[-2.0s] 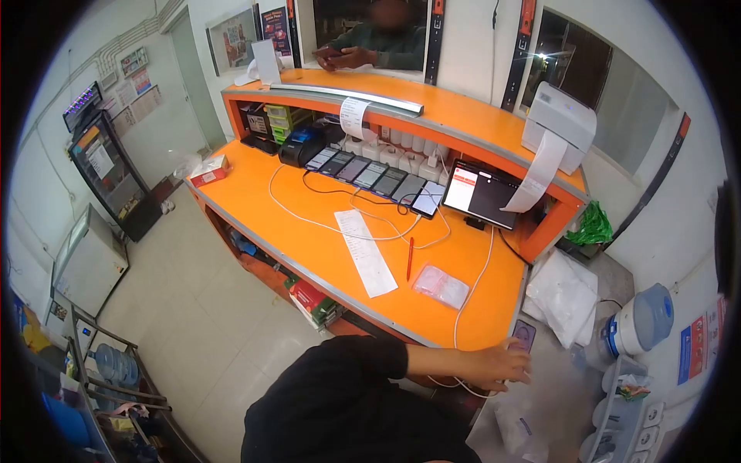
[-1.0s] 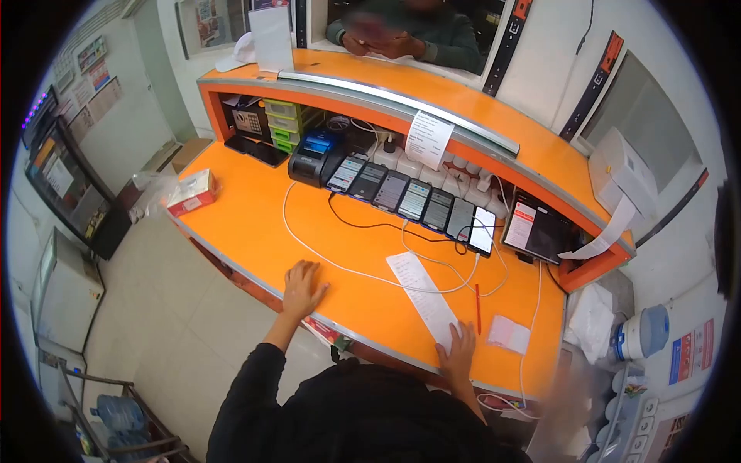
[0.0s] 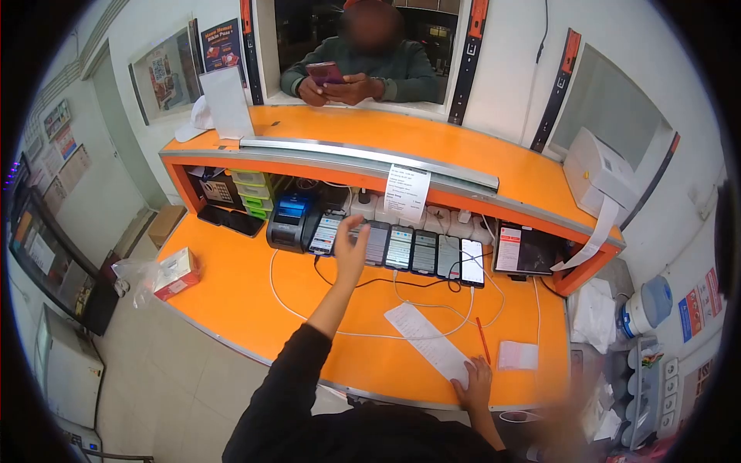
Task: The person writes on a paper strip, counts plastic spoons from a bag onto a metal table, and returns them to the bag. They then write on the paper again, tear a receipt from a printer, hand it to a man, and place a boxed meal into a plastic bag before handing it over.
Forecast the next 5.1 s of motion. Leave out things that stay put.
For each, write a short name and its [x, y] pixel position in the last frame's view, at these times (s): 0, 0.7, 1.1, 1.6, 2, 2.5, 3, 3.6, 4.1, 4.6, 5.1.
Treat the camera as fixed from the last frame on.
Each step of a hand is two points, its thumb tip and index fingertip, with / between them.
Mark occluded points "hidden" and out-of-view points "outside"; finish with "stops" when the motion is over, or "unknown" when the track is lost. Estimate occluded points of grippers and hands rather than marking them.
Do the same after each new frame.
printed white receipt: [406, 193] [406, 199] [405, 234] [352, 143] [371, 134] [371, 139] [371, 139] [373, 134] [371, 135] [377, 138] [377, 138]
left hand: [368, 231]/[360, 220] [394, 231]/[391, 230] [383, 262]/[381, 257] [307, 148]/[292, 135] [332, 130]/[330, 124] [329, 130]/[333, 130] [327, 128]/[323, 127] [338, 128]/[337, 128] [340, 128]/[337, 130] [341, 125]/[334, 105] [323, 112]/[311, 101]
right hand: [453, 382]/[467, 364] [451, 382]/[466, 365] [425, 229]/[419, 225] [411, 138]/[418, 128] [413, 135]/[412, 132] [415, 139]/[411, 140] [415, 140]/[410, 143] [413, 143]/[408, 148] [410, 145]/[403, 149] [413, 134]/[403, 133] [435, 142]/[427, 129]

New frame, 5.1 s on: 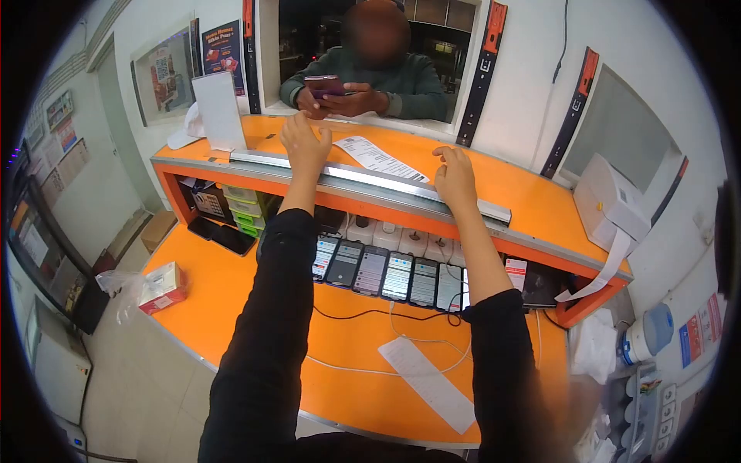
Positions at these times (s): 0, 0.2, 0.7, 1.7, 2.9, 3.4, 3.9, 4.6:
left hand: [321, 127]/[307, 114] [319, 128]/[310, 120] [319, 126]/[308, 118] [345, 148]/[335, 149] stops
right hand: [443, 167]/[435, 152] [440, 169]/[432, 156] [440, 168]/[433, 159] [413, 173]/[416, 179] stops

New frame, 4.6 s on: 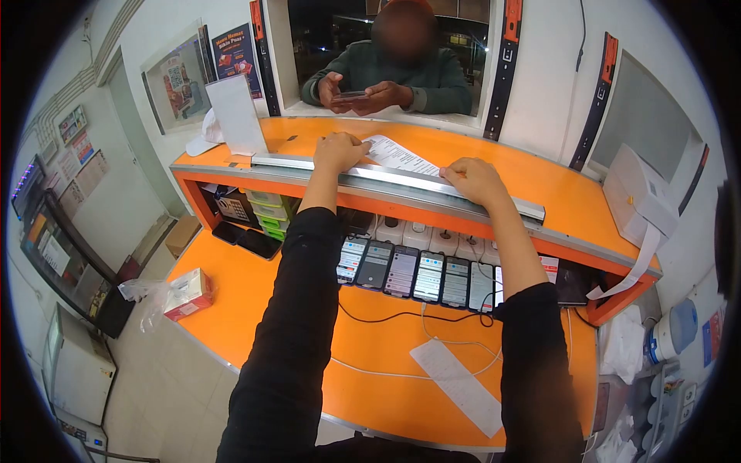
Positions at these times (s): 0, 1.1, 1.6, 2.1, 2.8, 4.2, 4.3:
left hand: [370, 147]/[358, 149] [368, 146]/[357, 149] [370, 145]/[359, 149] [364, 140]/[356, 136] [355, 133]/[348, 139] stops
right hand: [443, 171]/[449, 176] [444, 172]/[450, 177] [444, 182]/[451, 186] [447, 167]/[448, 158] [447, 171]/[449, 162] [446, 170]/[451, 172] [446, 170]/[451, 172]

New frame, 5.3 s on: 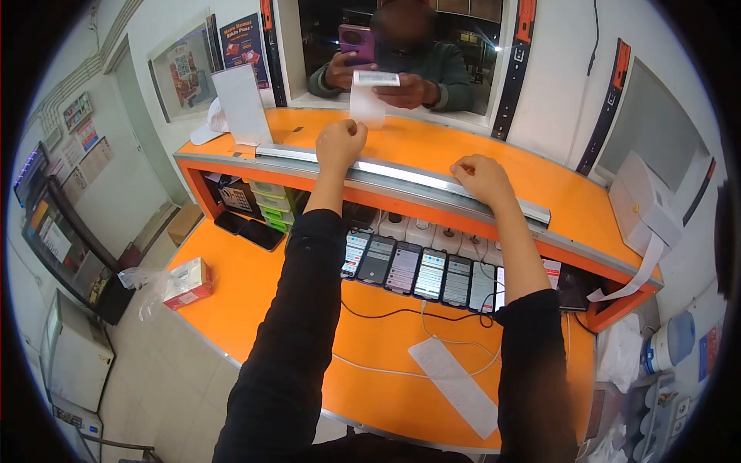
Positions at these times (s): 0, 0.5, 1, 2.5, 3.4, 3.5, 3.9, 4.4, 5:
left hand: [360, 125]/[354, 130] [359, 126]/[352, 129] [359, 126]/[352, 133] [361, 149]/[354, 141] stops
right hand: [454, 168]/[458, 171] [454, 168]/[458, 172] [454, 168]/[457, 173] [472, 151]/[503, 115] [462, 156]/[476, 172] stops

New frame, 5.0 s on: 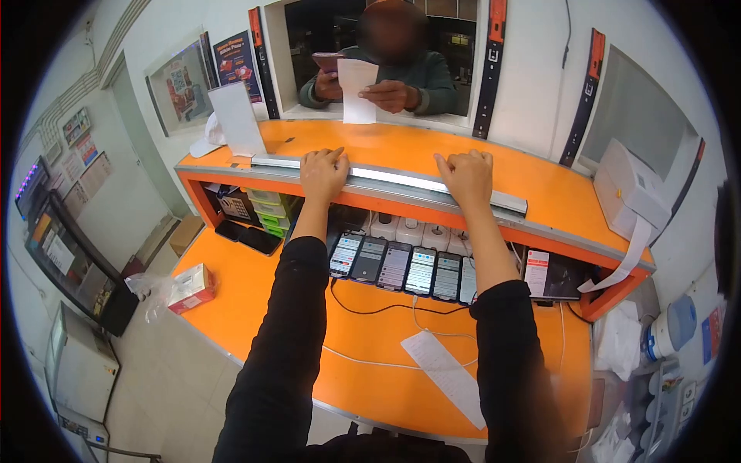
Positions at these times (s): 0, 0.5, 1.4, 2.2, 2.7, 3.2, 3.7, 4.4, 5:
red and white meal box in clear plastic bag: [189, 288] [189, 288] [189, 288] [189, 288] [189, 288] [195, 289] [212, 304] [461, 396] [527, 402]
left hand: [343, 157]/[340, 150] [342, 157]/[339, 150] [308, 348]/[287, 329] [310, 352]/[287, 336] [199, 319]/[188, 312] [180, 275]/[176, 273] [193, 284]/[205, 284] [412, 371]/[415, 387] [564, 304]/[588, 330]
right hand: [438, 158]/[451, 170] [466, 361]/[468, 352] [536, 415]/[548, 411] [531, 407]/[544, 403] [353, 402]/[365, 389] [352, 401]/[364, 390] [353, 405]/[368, 394] [527, 400]/[492, 376] outside/[504, 451]

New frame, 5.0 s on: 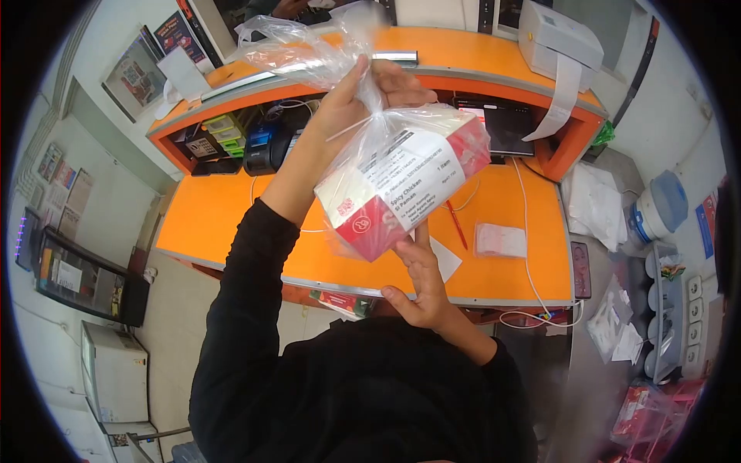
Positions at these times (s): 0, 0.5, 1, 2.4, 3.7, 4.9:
red and white meal box in clear plastic bag: [403, 179] [414, 185] [594, 77] [292, 43] hidden hidden
left hand: [356, 58]/[395, 71] [396, 79]/[431, 109] [602, 99]/[550, 15] [258, 241]/[235, 229] [302, 241]/[281, 235] [302, 238]/[282, 234]
right hand: [383, 290]/[396, 242] [456, 273]/[466, 225] [623, 118]/[609, 107] [306, 24]/[307, 32] [481, 247]/[485, 238] [475, 257]/[473, 248]

